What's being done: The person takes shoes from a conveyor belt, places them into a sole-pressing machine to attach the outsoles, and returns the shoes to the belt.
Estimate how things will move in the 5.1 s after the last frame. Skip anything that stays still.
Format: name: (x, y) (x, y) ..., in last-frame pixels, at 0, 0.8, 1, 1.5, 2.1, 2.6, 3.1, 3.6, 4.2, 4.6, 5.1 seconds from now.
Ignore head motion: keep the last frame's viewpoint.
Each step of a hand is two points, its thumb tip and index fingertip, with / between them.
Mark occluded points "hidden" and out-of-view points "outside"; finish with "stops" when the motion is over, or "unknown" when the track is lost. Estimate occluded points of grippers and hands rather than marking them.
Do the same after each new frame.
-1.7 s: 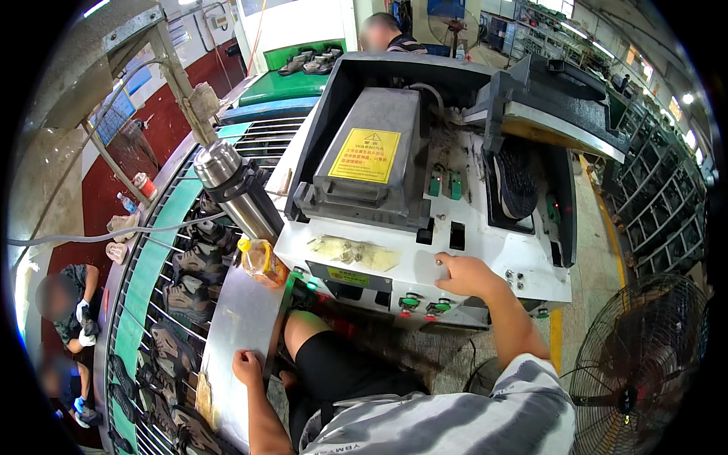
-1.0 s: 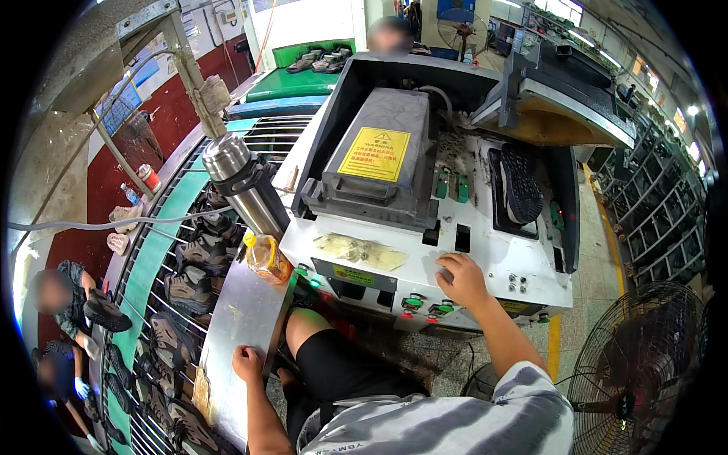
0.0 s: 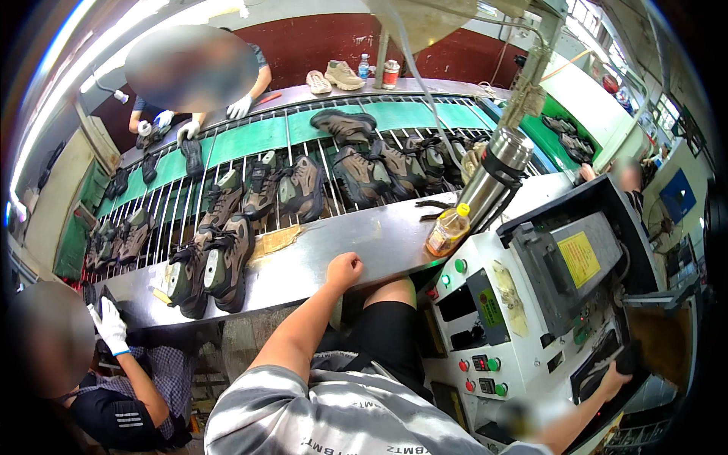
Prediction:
brown hiking shoe on green last: (620, 358) (376, 273) (271, 245) (271, 251) (270, 259) (268, 266) (263, 241) (272, 254) stops
brown hiking shoe on green last: (344, 124) (344, 124) (344, 124) (350, 127) (358, 132) (356, 127) (375, 203) (428, 346) (457, 371) (455, 374) (467, 376)
left hand: (358, 263)/(357, 263) (344, 322)/(348, 296) (273, 285)/(258, 265) (266, 298)/(252, 284) (257, 280)/(259, 291) (252, 296)/(265, 301) (271, 301)/(245, 282) (374, 361)/(395, 344) (422, 373)/(417, 366) (422, 354)/(424, 352) (461, 351)/(466, 345)
right hand: (615, 364)/(630, 376) (402, 308)/(391, 293) (311, 271)/(307, 267) (363, 119)/(368, 110) (361, 124)/(370, 126) (356, 122)/(366, 103) (398, 207)/(384, 197) (460, 361)/(429, 321) (478, 384)/(451, 347) (473, 396)/(458, 361) (473, 410)/(488, 376)

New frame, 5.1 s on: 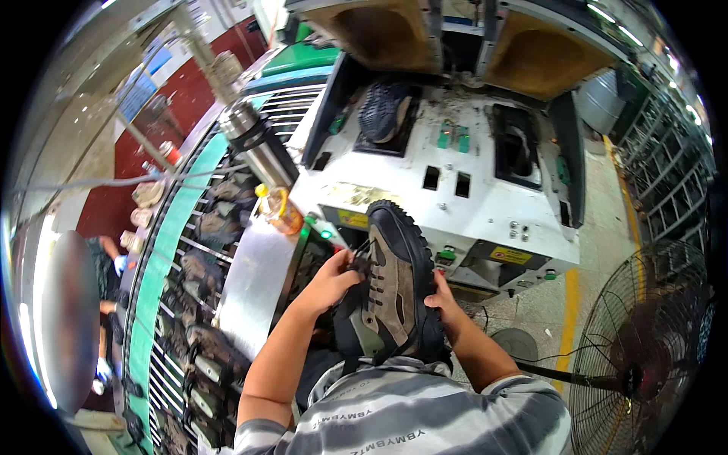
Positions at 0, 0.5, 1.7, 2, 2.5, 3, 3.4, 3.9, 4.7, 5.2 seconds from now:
brown hiking shoe on green last: (218, 357) (218, 357) (218, 357) (218, 357) (218, 357) (218, 357) (218, 357) (218, 357) (195, 319) (191, 309)
brown hiking shoe on green last: (384, 111) (384, 111) (384, 111) (384, 111) (399, 104) (426, 135) (274, 266) (239, 313) (212, 290) (202, 289)
brown hiking shoe on green last: (392, 282) (541, 146) (532, 142) (532, 142) hidden hidden hidden hidden hidden hidden
left hand: (359, 275)/(359, 267) (283, 311)/(283, 313) (417, 267)/(420, 267) (282, 285)/(285, 291) (269, 292)/(272, 297) (283, 276)/(282, 275) (285, 309)/(248, 294) (271, 327)/(243, 326) (216, 317)/(202, 332) (221, 345)/(205, 347)
right hand: (427, 300)/(416, 261) (552, 152)/(566, 135) (508, 275)/(509, 277) (389, 162)/(395, 141) (393, 95)/(418, 79) (434, 164)/(434, 157) (305, 263)/(293, 263) (283, 341)/(264, 307) (228, 310)/(217, 278) (224, 304)/(217, 282)

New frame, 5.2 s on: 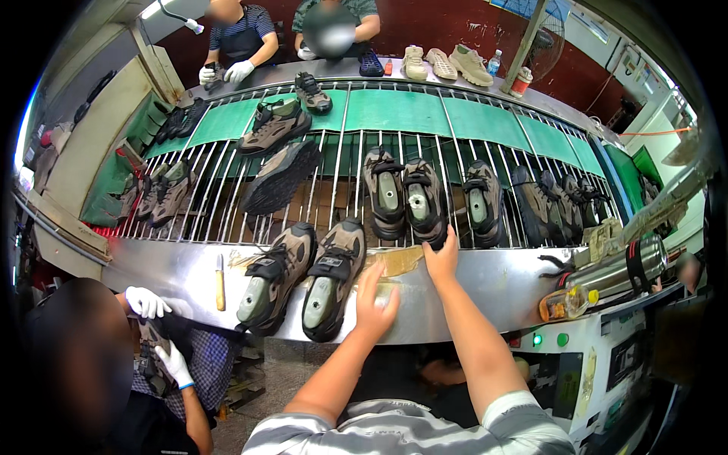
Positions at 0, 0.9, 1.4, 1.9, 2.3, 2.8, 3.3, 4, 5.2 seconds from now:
brown hiking shoe on green last: (276, 279) (296, 202) (330, 196) stops
brown hiking shoe on green last: (334, 280) (339, 212) (364, 201) stops
brown hiking shoe on green last: (280, 177) (280, 177) (279, 161) (276, 163) (240, 262) (458, 414) (639, 376) (633, 359) hidden
left hand: (388, 289)/(373, 264) (311, 226)/(281, 219) (277, 195)/(252, 181) (261, 176)/(251, 177) (214, 287)/(222, 283) (370, 351)/(403, 366) (423, 300)/(421, 307) (428, 313)/(428, 316) (446, 391)/(454, 381)
right hand: (423, 246)/(448, 227) (330, 248)/(360, 213) (325, 298)/(330, 272) (318, 302)/(322, 281) (331, 310)/(320, 279) (459, 449)/(497, 386) (653, 374)/(656, 376) (640, 348)/(640, 361) outside

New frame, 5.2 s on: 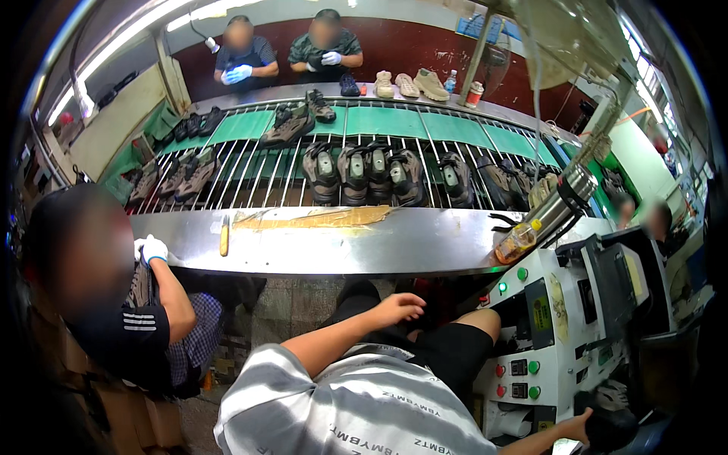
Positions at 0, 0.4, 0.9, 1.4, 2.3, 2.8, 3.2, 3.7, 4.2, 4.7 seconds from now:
brown hiking shoe on green last: (609, 415) (440, 237) (273, 195) (306, 174) stops
brown hiking shoe on green last: (288, 126) (288, 126) (288, 126) (288, 126) (288, 100) (426, 258) (524, 350) (634, 408) (618, 395) (628, 395)
left hand: (419, 311)/(426, 306) (390, 261)/(404, 245) (280, 208)/(265, 201) (282, 166)/(274, 161) (300, 87)/(300, 79) (410, 195)/(429, 171) (486, 285)/(493, 282) (377, 245)/(377, 246) (396, 254)/(396, 257) (477, 386)/(477, 385)
right hand: (593, 410)/(593, 426) (448, 269)/(439, 248) (334, 243)/(333, 235) (355, 240)/(359, 239) (347, 241)/(353, 243) (443, 260)/(398, 249) (526, 365)/(517, 339) (636, 406)/(646, 418) (622, 389)/(629, 400) (609, 396)/(626, 403)

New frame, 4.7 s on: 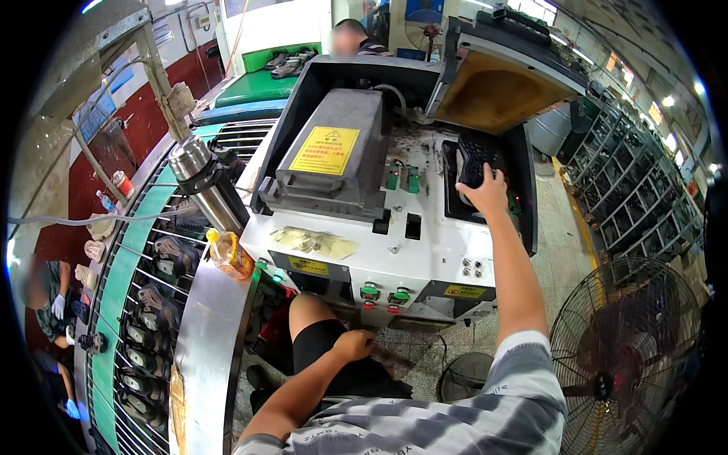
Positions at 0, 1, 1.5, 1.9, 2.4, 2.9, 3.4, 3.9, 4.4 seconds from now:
brown hiking shoe on green last: hidden hidden (328, 182) (340, 143) (351, 154) (175, 353) outside (141, 434) (140, 420)
left hand: (372, 342)/(373, 338) (402, 299)/(405, 300) (246, 335)/(250, 336) (204, 392)/(209, 394) (206, 391)/(210, 393) (198, 407)/(191, 384) outside (156, 438)/(153, 450) (183, 422)/(175, 427)
right hand: (464, 188)/(488, 165) (518, 297)/(509, 305) (353, 289)/(356, 278) (320, 150)/(355, 133) (333, 197)/(371, 170) (214, 374)/(202, 349) (220, 393)/(205, 382) (265, 304)/(261, 299) (338, 160)/(343, 154)

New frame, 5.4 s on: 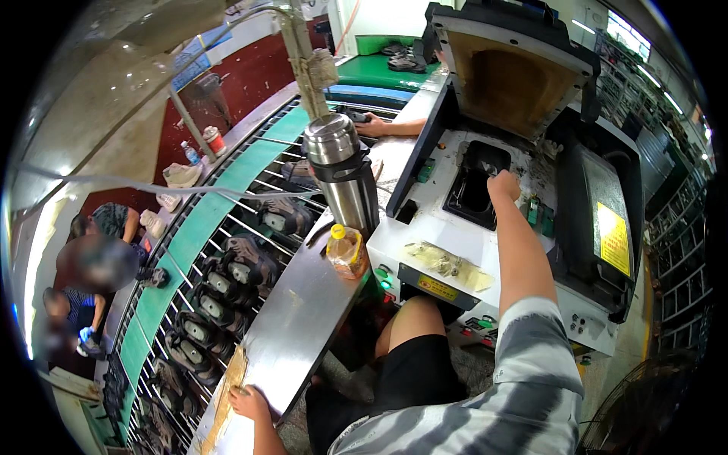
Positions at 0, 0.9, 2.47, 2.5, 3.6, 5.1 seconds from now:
brown hiking shoe on green last: (232, 279) (232, 279) (232, 279) (232, 279) (232, 279) (237, 264)
left hand: (245, 388)/(234, 388) outside (202, 353)/(197, 354) (200, 356)/(196, 357) (207, 326)/(201, 323) (244, 263)/(220, 262)

